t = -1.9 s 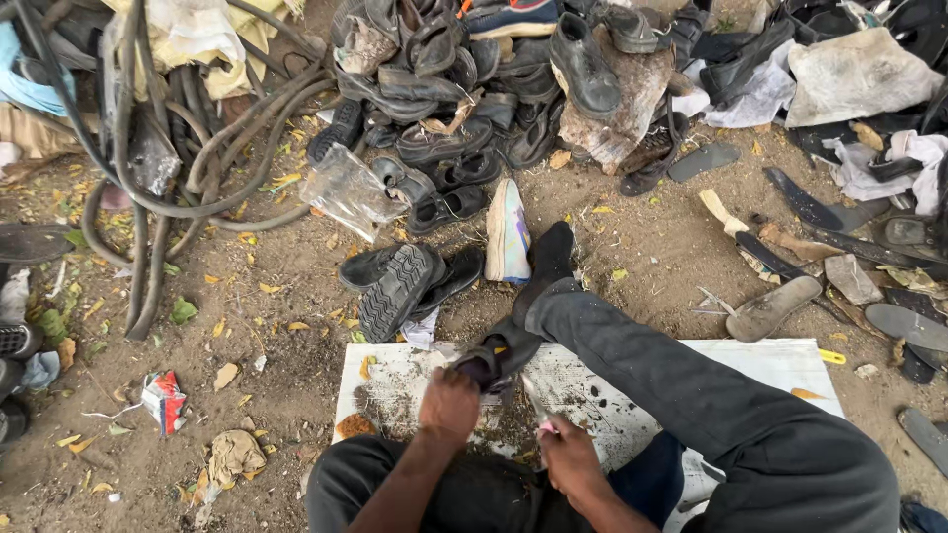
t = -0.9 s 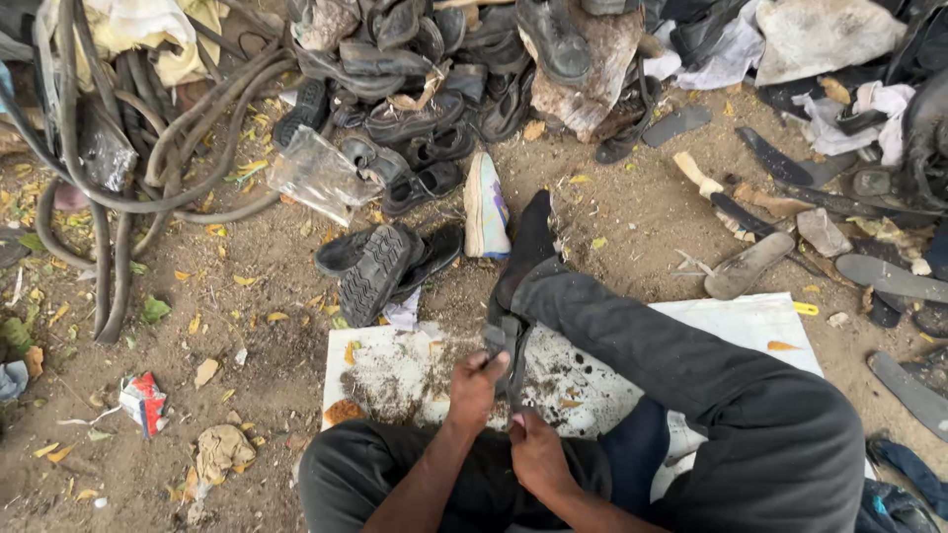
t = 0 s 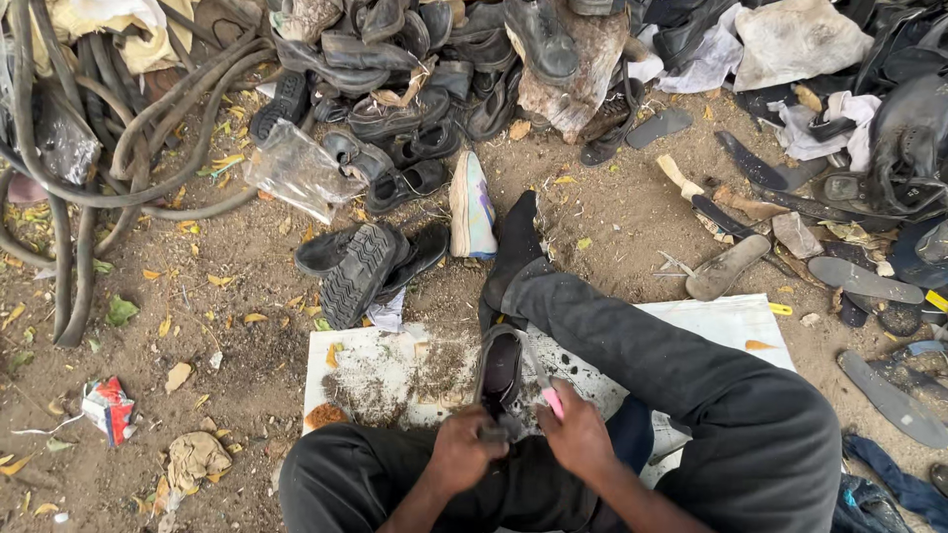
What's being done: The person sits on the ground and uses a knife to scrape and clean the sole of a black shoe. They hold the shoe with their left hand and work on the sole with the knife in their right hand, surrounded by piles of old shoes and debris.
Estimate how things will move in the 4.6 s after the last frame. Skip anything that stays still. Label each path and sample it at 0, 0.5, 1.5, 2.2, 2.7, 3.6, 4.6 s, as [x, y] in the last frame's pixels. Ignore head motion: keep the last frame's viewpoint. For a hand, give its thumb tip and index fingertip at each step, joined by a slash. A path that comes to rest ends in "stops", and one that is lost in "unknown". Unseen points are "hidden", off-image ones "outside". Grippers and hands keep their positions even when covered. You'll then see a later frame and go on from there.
knife with pink handle: [545, 385] [525, 403] [853, 276] [569, 439] [539, 415] hidden [519, 417]
black strap shoe: [501, 376] [506, 384] [500, 369] [526, 362] [528, 355] [531, 351] [482, 347]
dark gray insole: hidden [509, 439] [891, 230] [849, 199] stops
left hand: [503, 440]/[501, 430] [507, 458]/[502, 441] [504, 451]/[512, 430] [530, 379]/[523, 375] [538, 377]/[535, 378] [531, 358]/[533, 352] [507, 388]/[504, 384]
right hand: [533, 412]/[544, 388] [525, 402]/[527, 396] [816, 264]/[798, 275] [570, 434]/[559, 434] [536, 428]/[530, 439] [516, 425]/[507, 429] [514, 423]/[514, 429]

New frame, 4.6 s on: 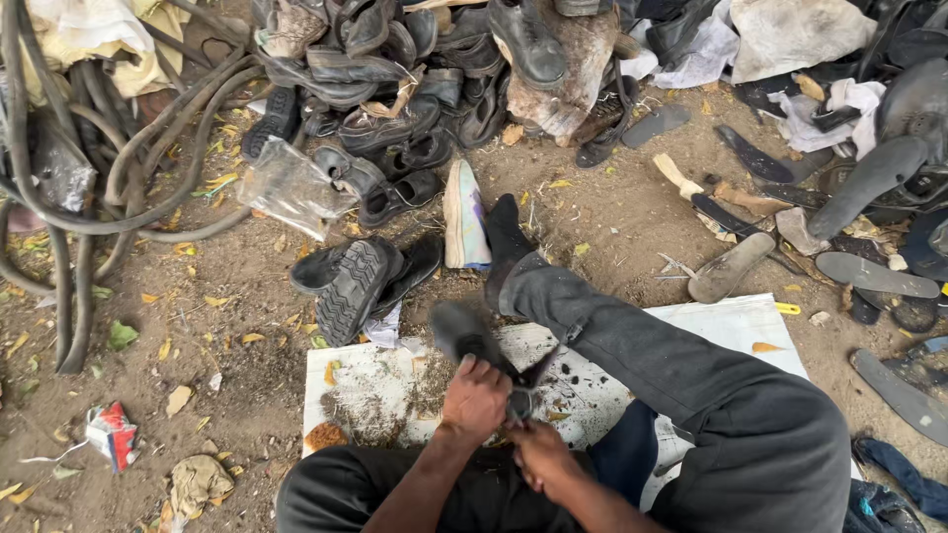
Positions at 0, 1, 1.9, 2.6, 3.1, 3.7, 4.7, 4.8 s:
knife with pink handle: [517, 420] [496, 381] [511, 391] [481, 375] [488, 385] [496, 398] [507, 482] [505, 485]
black strap shoe: [477, 352] [439, 369] [460, 355] [465, 355] [466, 339] [471, 362] [473, 380] [474, 383]
left hand: [504, 393]/[500, 389] [476, 344]/[471, 359] [492, 348]/[480, 353] [466, 361]/[469, 359] [470, 386]/[449, 373] [484, 402]/[473, 393] [500, 394]/[497, 396] [498, 395]/[495, 396]
right hand: [513, 427]/[512, 433] [498, 402]/[498, 404] [518, 396]/[515, 391] [494, 394]/[499, 404] [502, 419]/[510, 430] [497, 412]/[496, 427] [497, 491]/[503, 512] [496, 496]/[496, 520]

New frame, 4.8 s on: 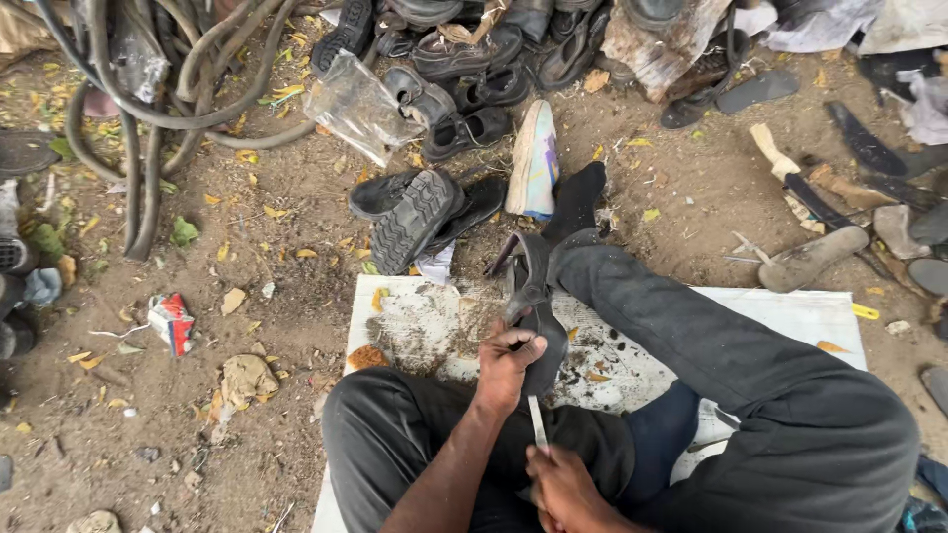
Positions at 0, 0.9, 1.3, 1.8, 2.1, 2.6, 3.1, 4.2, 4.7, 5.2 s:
knife with pink handle: [538, 429] [555, 395] [503, 317] [498, 336] [523, 391] [568, 409] [531, 330] [556, 332] [570, 317] [562, 331]
black strap shoe: [535, 323] [524, 328] [516, 309] [529, 307] [535, 323] [535, 323] [535, 323] hidden hidden hidden
black leather shoe upper with strap: hidden hidden hidden hidden [452, 344] [429, 410] [566, 217] hidden hidden hidden
black lace-up shoe: [379, 197] [379, 197] [379, 197] [379, 197] [379, 197] [379, 197] [379, 197] [394, 187] [413, 296] [458, 328]
left hand: [547, 343]/[544, 344] [506, 347]/[498, 344] [498, 332]/[484, 346] [488, 334]/[477, 349] [483, 364]/[478, 385] [442, 429]/[425, 421] [679, 309]/[667, 301] [451, 218]/[411, 159] [429, 312]/[391, 278] [415, 328]/[360, 334]
right hand: [528, 438]/[525, 459] [555, 424]/[555, 422] [516, 339]/[508, 304] [524, 370]/[506, 344] [543, 419]/[528, 385] [601, 451]/[579, 416] [567, 382]/[562, 365] [574, 362]/[568, 338] [576, 345]/[575, 323] [566, 350]/[568, 324]

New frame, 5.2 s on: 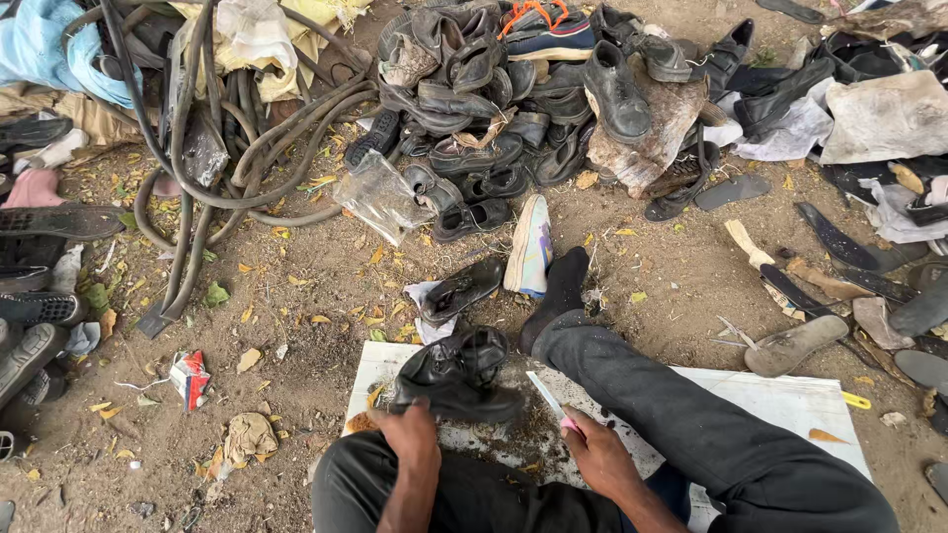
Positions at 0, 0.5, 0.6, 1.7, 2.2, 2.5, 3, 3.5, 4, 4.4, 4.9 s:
knife with pink handle: [554, 406] [518, 414] [510, 410] [481, 392] [471, 390] [555, 390] [472, 401] [460, 387] [536, 402] [481, 393] [465, 372]
black lace-up shoe with treaded sole: [455, 360] [452, 363] [453, 368] [465, 351] [476, 355] [474, 353] [473, 351] [477, 350] [474, 346] [479, 347] [483, 345]
left hand: [416, 395]/[365, 397] [451, 396]/[446, 381] [450, 399]/[445, 384] [460, 370]/[433, 312] [446, 372]/[437, 325] [458, 364]/[435, 319] [447, 381]/[434, 321] [452, 370]/[432, 322] [442, 365]/[431, 320] [446, 371]/[427, 321] [462, 369]/[426, 321]
right hand: [558, 426]/[560, 399] [533, 438]/[527, 408] [527, 429]/[521, 407] [490, 388]/[484, 405] [480, 391]/[468, 403] [554, 406]/[539, 415] [482, 394]/[469, 408] [474, 384]/[463, 398] [545, 410]/[531, 428] [485, 388]/[477, 405] [469, 364]/[462, 380]

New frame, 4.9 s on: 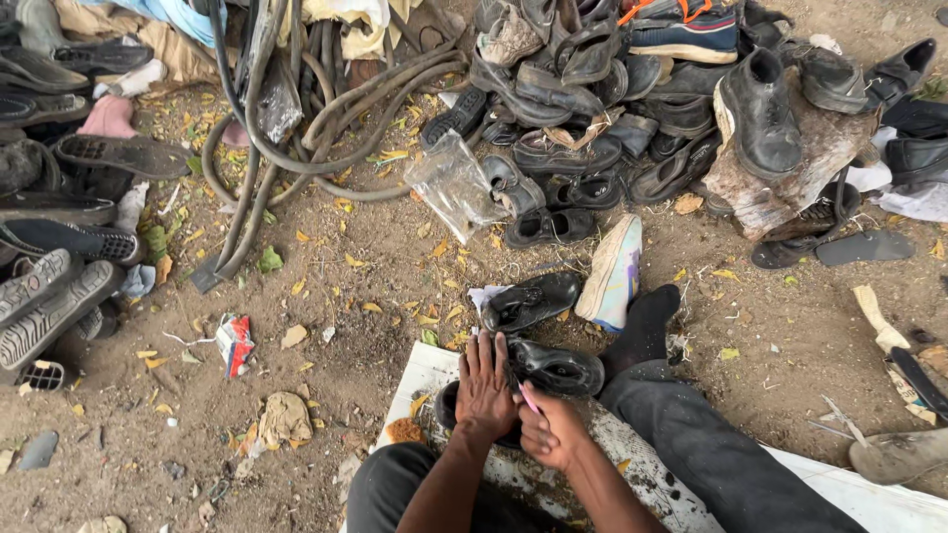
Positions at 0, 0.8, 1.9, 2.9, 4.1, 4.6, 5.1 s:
knife with pink handle: [526, 397] [631, 462] [608, 454] [585, 453] [573, 476] [562, 463] [585, 502]
black lace-up shoe: [501, 417] [525, 437] [594, 411] [579, 407] [581, 411] [586, 411] [601, 431]
left hand: [523, 391]/[493, 331] [518, 390]/[495, 406] [570, 433]/[564, 414] [547, 435]/[557, 429] [562, 432]/[563, 424] [569, 440]/[569, 434] [595, 464]/[594, 469]
right hand: [532, 388]/[522, 405] [637, 491]/[623, 496] [612, 494]/[616, 496] [587, 478]/[593, 467] [572, 479]/[570, 478] [560, 501]/[556, 498] [580, 530]/[582, 521]

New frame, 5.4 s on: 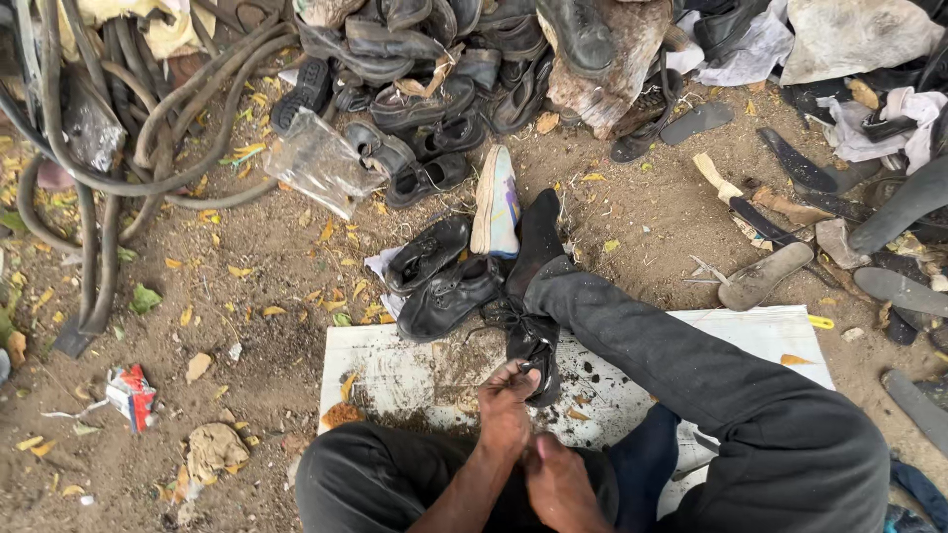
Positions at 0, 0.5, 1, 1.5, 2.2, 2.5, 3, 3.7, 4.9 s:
knife with pink handle: [533, 431] [543, 430] [542, 416] [539, 422] [563, 434] [572, 375] [555, 365] [544, 363] [536, 355]
black lace-up shoe: [532, 355] [531, 351] [536, 349] [544, 359] [523, 356] [505, 342] [468, 348] stops
left hand: [535, 371]/[530, 363] [534, 372]/[528, 362] [533, 371]/[527, 363] [536, 375]/[530, 369] [538, 426]/[539, 414] [562, 392]/[558, 383] [556, 344]/[543, 350] [538, 329]/[532, 334] [517, 305]/[516, 318]
right hand: [538, 452]/[544, 454] [537, 424]/[531, 439] [530, 426]/[524, 439] [523, 421]/[518, 432] [565, 453]/[576, 462] [571, 413]/[577, 419] [554, 375]/[558, 381] [545, 378]/[556, 394] [543, 380]/[540, 386]

